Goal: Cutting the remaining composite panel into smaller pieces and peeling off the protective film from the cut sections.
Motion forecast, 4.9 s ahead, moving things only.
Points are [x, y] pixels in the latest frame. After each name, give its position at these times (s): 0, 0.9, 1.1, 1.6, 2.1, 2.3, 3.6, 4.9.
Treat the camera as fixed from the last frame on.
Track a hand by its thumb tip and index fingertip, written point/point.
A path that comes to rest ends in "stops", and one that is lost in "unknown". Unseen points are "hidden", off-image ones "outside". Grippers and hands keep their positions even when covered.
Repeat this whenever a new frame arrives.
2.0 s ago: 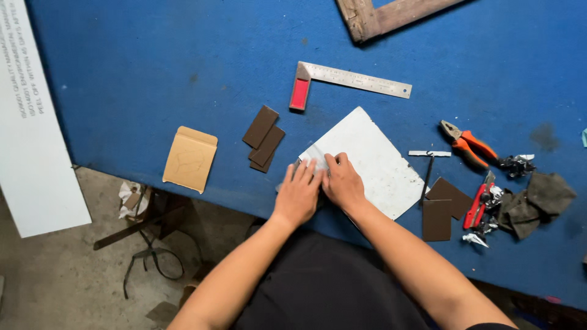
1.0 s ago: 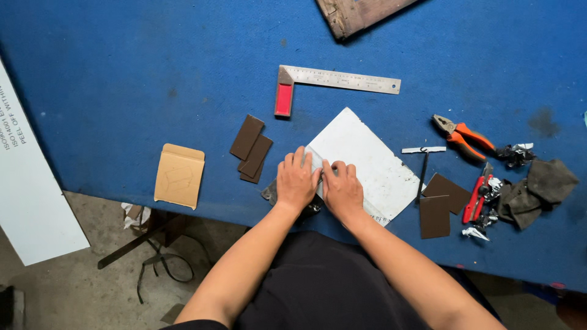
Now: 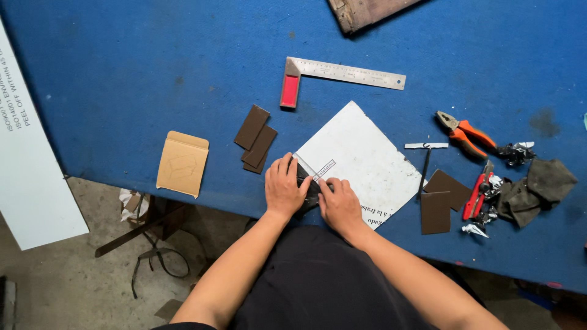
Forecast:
clear plastic ruler: [316, 181] [346, 167] [346, 165] [346, 164] [346, 163] [346, 163] [354, 172] [349, 167]
black pen: [425, 172] [425, 172] [425, 172] [425, 172] [425, 172] [425, 172] [425, 172] [378, 171]
left hand: [311, 178]/[295, 160] [340, 161]/[319, 137] [338, 163]/[319, 137] [342, 167]/[320, 138] [339, 166]/[321, 137] [339, 166]/[321, 138] [343, 167]/[318, 124] [343, 167]/[320, 132]
right hand: [320, 195]/[320, 181] [347, 174]/[346, 160] [346, 174]/[346, 160] [347, 171]/[347, 160] [346, 170]/[346, 158] [346, 169]/[345, 159] [360, 185]/[361, 177] [354, 157]/[353, 157]

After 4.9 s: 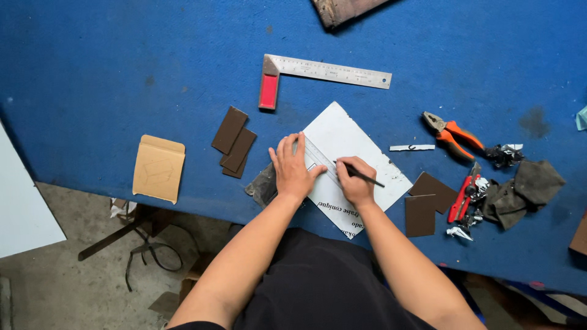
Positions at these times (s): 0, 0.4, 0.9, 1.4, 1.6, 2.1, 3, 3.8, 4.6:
white composite panel: [345, 168] [345, 168] [345, 168] [345, 168] [345, 168] [345, 168] [345, 168] [340, 181] [336, 151]
clear plastic ruler: [332, 171] [332, 171] [332, 172] [333, 172] [333, 173] [332, 172] [338, 177] [385, 163] [311, 172]
black pen: [361, 175] [360, 179] [360, 180] [361, 180] [360, 180] [359, 180] [354, 207] [386, 210] [340, 209]
left hand: [326, 170]/[302, 134] [325, 170]/[301, 134] [325, 169]/[301, 134] [325, 170]/[301, 134] [325, 169]/[301, 134] [325, 170]/[301, 135] [325, 171]/[302, 136] [312, 167]/[303, 167] [297, 199]/[289, 190]
right hand: [337, 160]/[336, 161] [339, 166]/[341, 168] [340, 166]/[341, 168] [340, 165]/[342, 169] [338, 165]/[341, 169] [338, 166]/[340, 170] [350, 196]/[351, 189] [381, 191]/[385, 184] [334, 199]/[333, 193]

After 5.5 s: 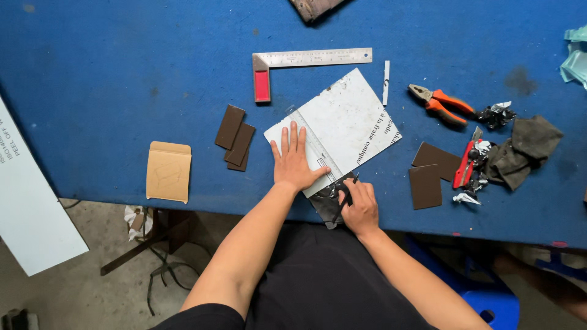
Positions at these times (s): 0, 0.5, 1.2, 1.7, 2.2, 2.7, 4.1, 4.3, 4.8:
clear plastic ruler: [324, 154] [324, 154] [316, 149] [320, 121] [313, 113] stops
black pen: [344, 200] [344, 198] [368, 171] [343, 111] [323, 106] stops
left hand: [333, 170]/[303, 129] [332, 171]/[303, 128] [298, 170]/[292, 147] [310, 162]/[292, 137] [320, 157]/[297, 132] [318, 158]/[295, 132] [318, 160]/[296, 136] [318, 160]/[296, 134] [318, 161]/[301, 127]
right hand: [341, 191]/[344, 182] [341, 189]/[345, 179] [361, 168]/[360, 156] [344, 107]/[338, 95] [307, 111]/[321, 88] [301, 117]/[319, 92] stops

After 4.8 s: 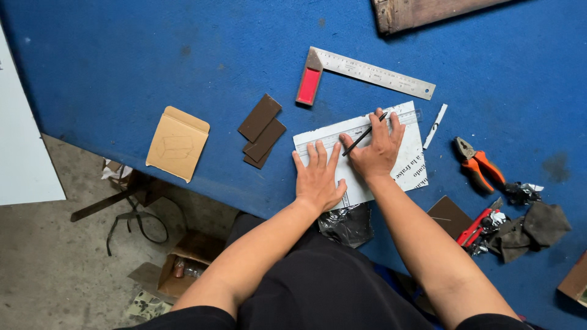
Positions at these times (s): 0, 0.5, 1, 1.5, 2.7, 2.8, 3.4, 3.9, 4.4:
clear plastic ruler: [357, 133] [355, 134] [353, 134] [352, 134] [357, 143] [358, 157] [371, 192] stops
black pen: [364, 134] [380, 121] [373, 126] [372, 127] [371, 156] [375, 166] [381, 200] stops
left hand: [342, 184]/[337, 144] [340, 184]/[337, 144] [340, 184]/[337, 144] [340, 183]/[337, 143] [344, 190]/[340, 154] [348, 207]/[346, 171] [346, 253]/[349, 216] [340, 256]/[346, 220] [335, 252]/[349, 221]
right hand: [341, 135]/[370, 116] [351, 124]/[353, 118] [346, 130]/[348, 128] [346, 130]/[348, 128] [360, 148]/[362, 139] [364, 158]/[369, 149] [359, 196]/[375, 188] [359, 199]/[375, 191] [360, 200]/[376, 193]

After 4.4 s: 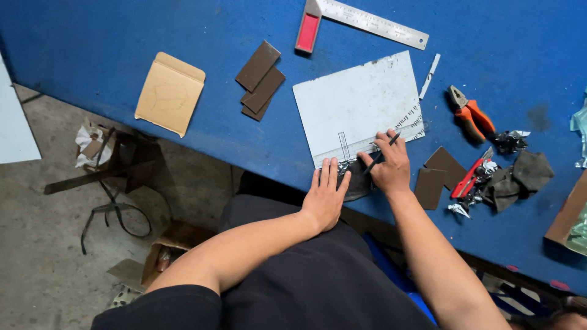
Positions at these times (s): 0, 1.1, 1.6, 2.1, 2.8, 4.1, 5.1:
black pen: [381, 153] [379, 153] [378, 154] [377, 157] [385, 149] [381, 150] [450, 145]
left hand: [336, 206]/[349, 172] [334, 199]/[344, 168] [337, 198]/[343, 160] [346, 196]/[344, 154] [346, 197]/[338, 161] [346, 197]/[336, 161] [339, 195]/[344, 157]
right hand: [358, 153]/[374, 144] [357, 152]/[372, 144] [356, 151]/[372, 144] [356, 151]/[371, 145] [362, 141]/[364, 138] [359, 142]/[361, 143] [452, 136]/[454, 148]

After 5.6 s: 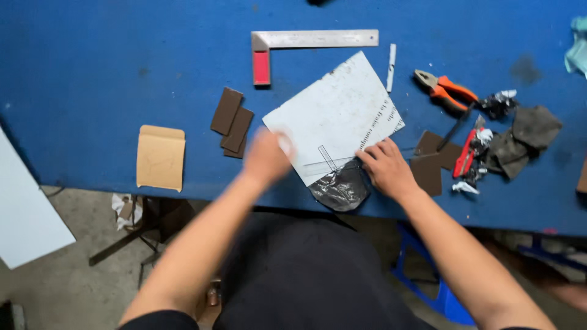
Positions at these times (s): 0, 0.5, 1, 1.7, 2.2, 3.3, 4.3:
clear plastic ruler: [358, 160] [485, 114] [468, 148] stops
steel try square with red handle: [293, 39] [296, 38] [312, 99] [302, 114] [308, 115] [300, 120] [307, 114]
brown rectangular panel piece: [227, 111] [227, 111] [227, 111] [227, 111] [212, 95] [220, 99] [220, 99]
left hand: [287, 147]/[290, 150] [281, 65]/[253, 49] [275, 97]/[273, 78] [272, 108]/[271, 83] [255, 126]/[260, 94] [272, 115]/[263, 97] [281, 107]/[271, 92]
right hand: [366, 165]/[358, 153] [476, 146]/[480, 139] [383, 172]/[365, 163] [327, 177]/[338, 165] [334, 179]/[342, 167] [329, 183]/[336, 173] [338, 177]/[345, 168]

